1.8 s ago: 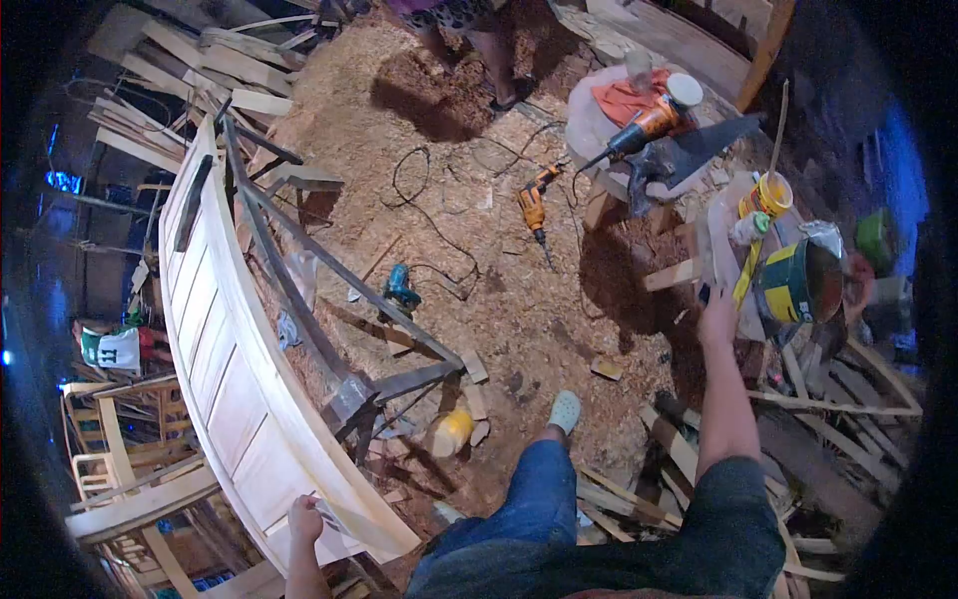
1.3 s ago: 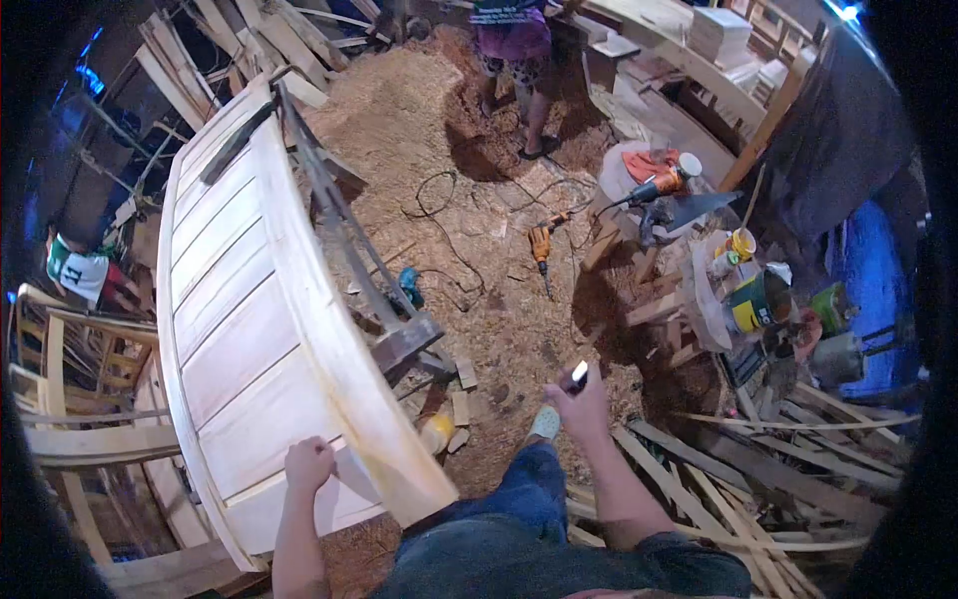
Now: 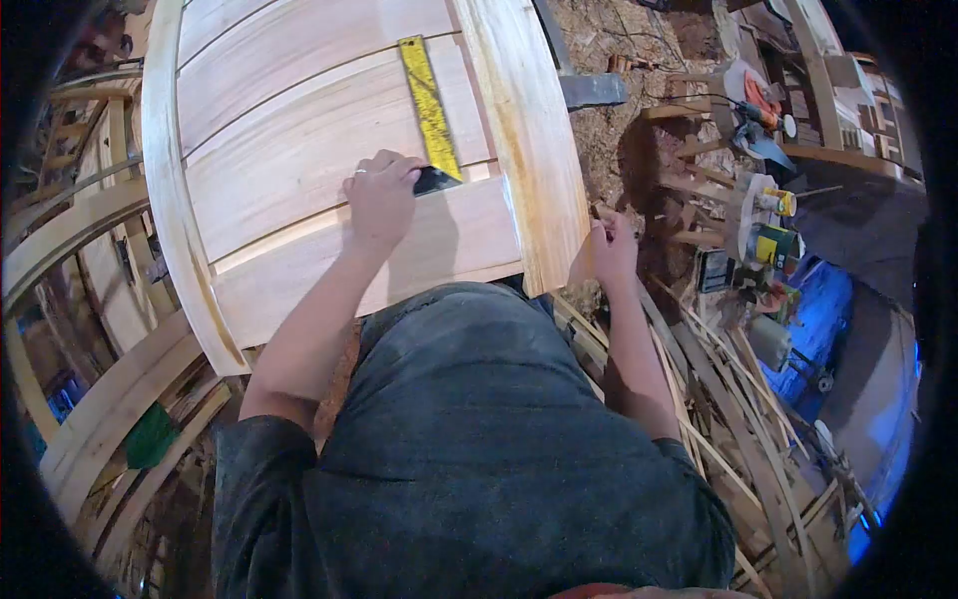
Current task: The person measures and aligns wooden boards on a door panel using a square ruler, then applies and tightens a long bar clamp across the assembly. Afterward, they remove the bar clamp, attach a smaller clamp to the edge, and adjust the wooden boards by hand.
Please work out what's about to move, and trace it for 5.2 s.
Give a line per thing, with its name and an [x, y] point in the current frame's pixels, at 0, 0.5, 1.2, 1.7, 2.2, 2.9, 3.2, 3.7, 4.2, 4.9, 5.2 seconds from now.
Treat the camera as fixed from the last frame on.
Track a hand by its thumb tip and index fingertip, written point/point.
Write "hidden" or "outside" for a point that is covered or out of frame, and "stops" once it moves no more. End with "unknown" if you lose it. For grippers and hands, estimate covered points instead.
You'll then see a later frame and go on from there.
yellow try square with black handle: [430, 117] [466, 107] [466, 101] [466, 103] stops
left hand: [413, 174]/[419, 167] [449, 162]/[458, 157] [443, 167]/[459, 155] [444, 168]/[460, 153] [457, 162]/[464, 155] [444, 169]/[455, 156] [435, 79]/[424, 64] outside outside stops
right hand: [596, 224]/[604, 214] [594, 223]/[588, 220] [593, 226]/[581, 223] [594, 226]/[585, 224] [589, 222]/[578, 226] [733, 262]/[730, 261] [705, 234]/[705, 239] [704, 53]/[705, 57] outside unknown

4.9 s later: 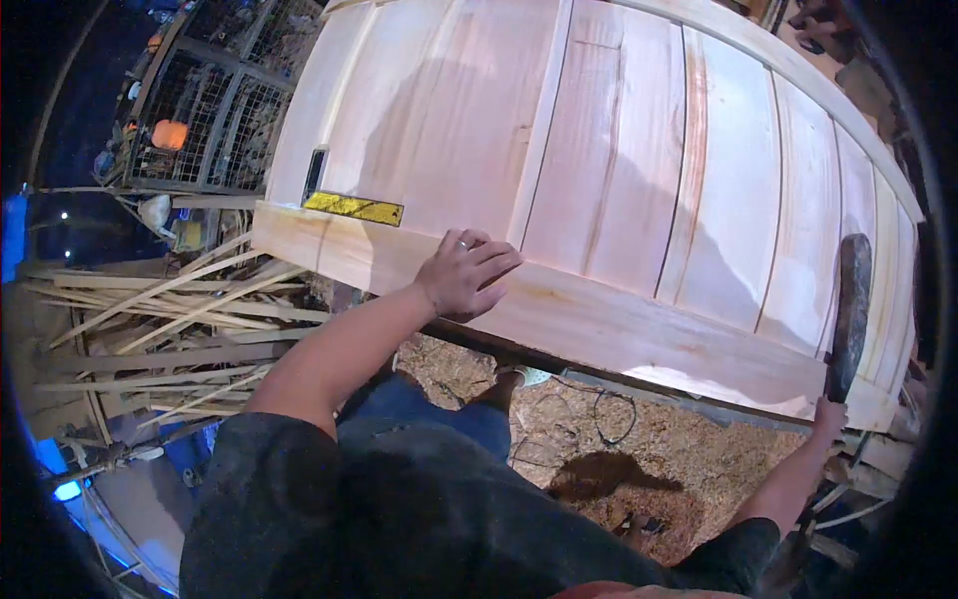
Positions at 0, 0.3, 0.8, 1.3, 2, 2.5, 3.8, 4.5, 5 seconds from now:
dark wooden club mallet: [850, 317] [844, 323] [715, 372] [259, 566] [55, 245] [94, 119] outside outside outside
left hand: [500, 289]/[516, 259] [498, 290]/[517, 257] [482, 293]/[498, 262] [292, 323]/[293, 319] [252, 228]/[257, 223] [256, 165]/[260, 167] outside outside outside
right hand: [828, 399]/[843, 410] [810, 393]/[817, 389] [705, 383]/[691, 380] [228, 452]/[248, 425] [47, 222]/[48, 207] [74, 121]/[83, 102] [224, 1]/[239, 4] outside outside

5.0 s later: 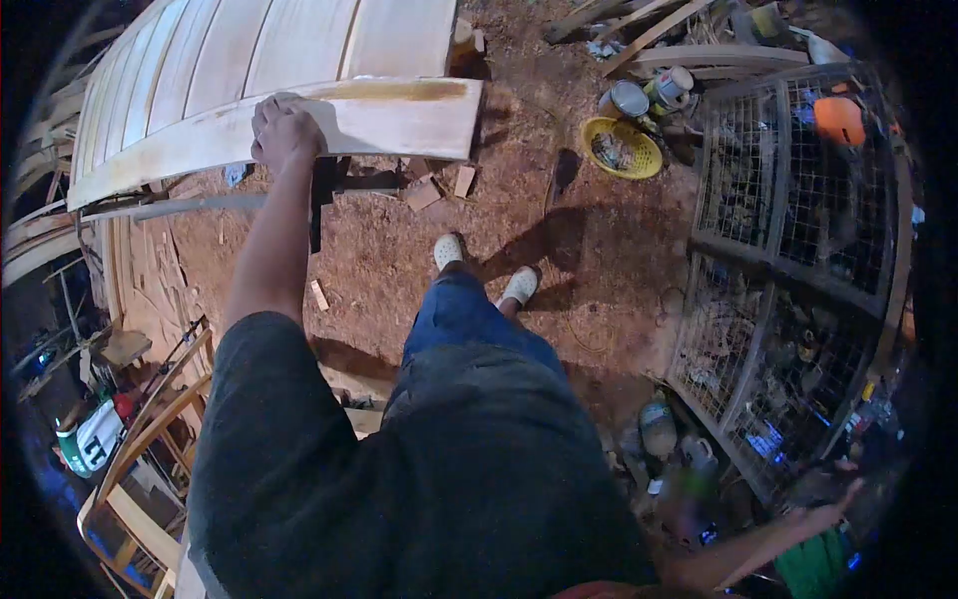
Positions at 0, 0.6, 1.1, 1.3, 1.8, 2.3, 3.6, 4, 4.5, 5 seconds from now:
dark wooden club mallet: [853, 464] [632, 246] [652, 233] [667, 156] hidden hidden outside outside [598, 6] [622, 20]
left hand: [295, 108]/[277, 98] [280, 114]/[259, 103] [280, 112]/[266, 99] [272, 105]/[266, 94] [279, 9]/[271, 20] outside outside outside outside outside
right hand: [801, 424]/[795, 411] [640, 277]/[625, 292] [658, 219]/[651, 218] [679, 188]/[675, 192] [697, 114]/[697, 113] [677, 41]/[681, 43] outside/[636, 0] outside [652, 39]/[659, 38] [663, 50]/[670, 57]

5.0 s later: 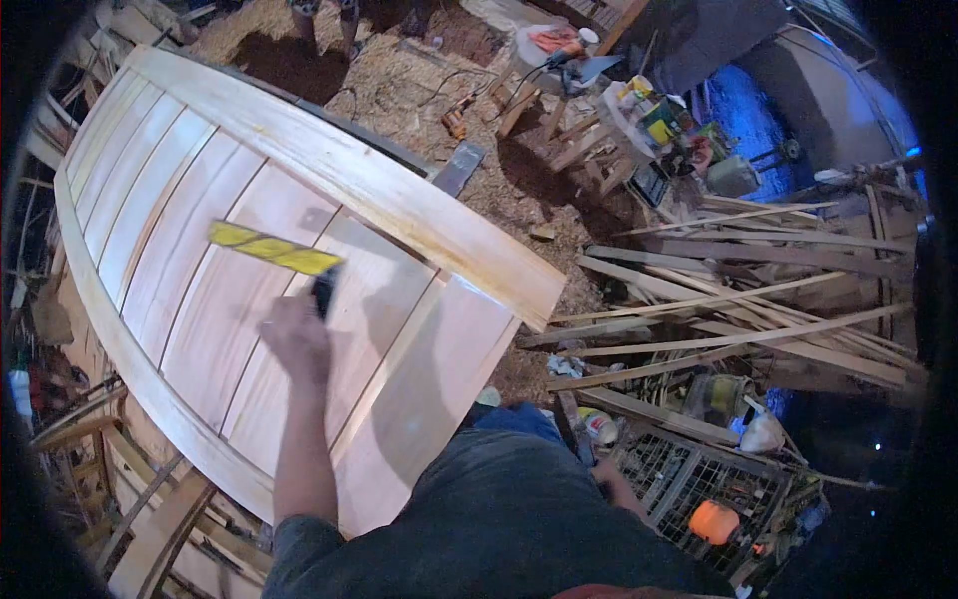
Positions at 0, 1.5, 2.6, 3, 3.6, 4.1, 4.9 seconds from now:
yellow try square with black handle: [278, 252] [210, 244] stops
dark wooden club mallet: [573, 430] [289, 245] stops
left hand: [307, 306]/[308, 297] [342, 409]/[305, 403] [385, 410]/[374, 406] [307, 577]/[299, 574] [385, 577]/[388, 573] [343, 597]/[344, 595] [204, 559]/[206, 557]
right hand: [586, 470]/[592, 468] [322, 345]/[333, 329] [618, 346]/[619, 336] [439, 516]/[435, 505] outside outside [147, 538]/[146, 531]

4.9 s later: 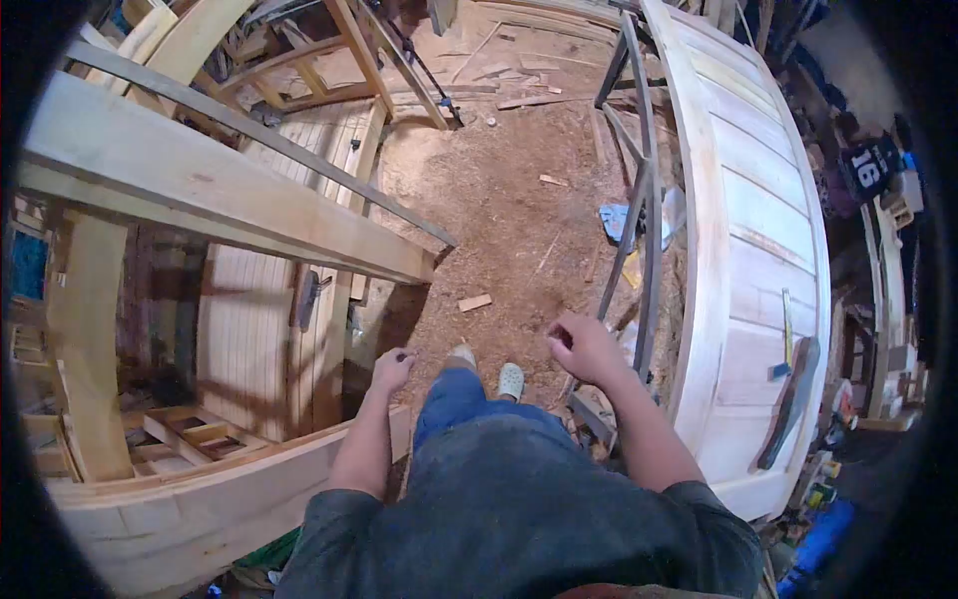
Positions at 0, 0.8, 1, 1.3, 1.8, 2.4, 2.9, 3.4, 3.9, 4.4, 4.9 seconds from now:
long metal bar clamp: [419, 67] [419, 67] [419, 67] [419, 67] [331, 50] [324, 61] [348, 62] [395, 88] [474, 202] [489, 229] [517, 338]
left hand: [413, 359]/[409, 356] [442, 130]/[440, 135] [443, 129]/[440, 135] [411, 50]/[405, 56] outside outside outside outside/[394, 0] [465, 72]/[450, 95] [455, 81]/[441, 76] [484, 119]/[467, 108]
right hand: [556, 343]/[558, 336] [583, 182]/[586, 188] [607, 179]/[613, 182] [605, 96]/[606, 99] [558, 43]/[560, 43] [556, 30]/[558, 32] [559, 1]/[561, 3] outside [561, 28]/[561, 30] [452, 52]/[456, 55] [475, 133]/[480, 131]

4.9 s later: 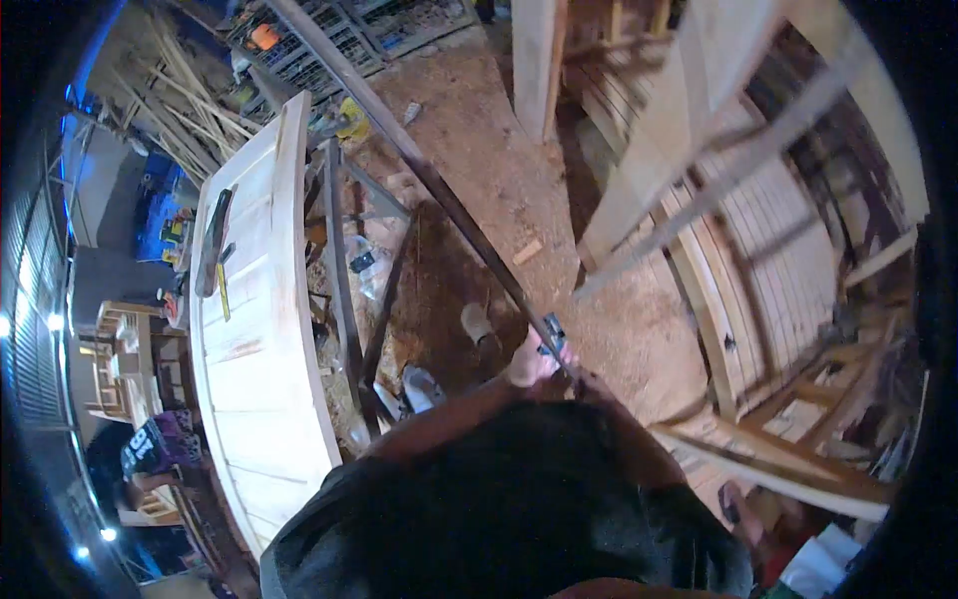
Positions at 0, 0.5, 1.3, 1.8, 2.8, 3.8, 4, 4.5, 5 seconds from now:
long metal bar clamp: [457, 217] [281, 192] [253, 139] [275, 97] [273, 88] [244, 131] [231, 150] [247, 152] [267, 147]
left hand: [523, 322]/[557, 337] [271, 175]/[302, 175] [218, 66]/[252, 57] [262, 54]/[273, 48] [243, 63]/[243, 70] [277, 107]/[276, 106] [266, 112]/[265, 114] [273, 117]/[274, 120] [274, 128]/[276, 129]
right hand: [574, 372]/[572, 383] [378, 205]/[378, 234] [377, 94]/[384, 106] [358, 52]/[370, 59] [291, 68]/[304, 64] [227, 132]/[225, 142] [219, 149]/[217, 158] [228, 158]/[228, 169] [228, 168]/[228, 170]

